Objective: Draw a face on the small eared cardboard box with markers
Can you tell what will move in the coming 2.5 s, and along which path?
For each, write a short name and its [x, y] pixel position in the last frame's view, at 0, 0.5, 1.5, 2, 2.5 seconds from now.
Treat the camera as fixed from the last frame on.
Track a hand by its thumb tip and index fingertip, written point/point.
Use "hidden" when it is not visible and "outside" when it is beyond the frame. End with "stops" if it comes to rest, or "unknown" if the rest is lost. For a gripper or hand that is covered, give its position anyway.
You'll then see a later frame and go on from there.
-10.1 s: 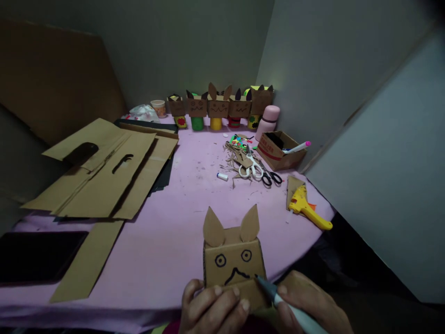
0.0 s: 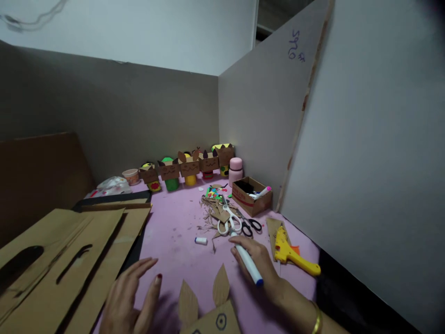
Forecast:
white marker with blue end: [247, 261] [230, 243] [236, 244] [232, 240] [222, 234]
left hand: [156, 286]/[154, 267] [207, 242]/[209, 241] [197, 233]/[203, 241] [207, 239]/[207, 251] [204, 236]/[203, 241]
right hand: [235, 249]/[228, 242] [215, 238]/[213, 232] [223, 241]/[222, 243] [221, 236]/[223, 245] [214, 233]/[214, 241]

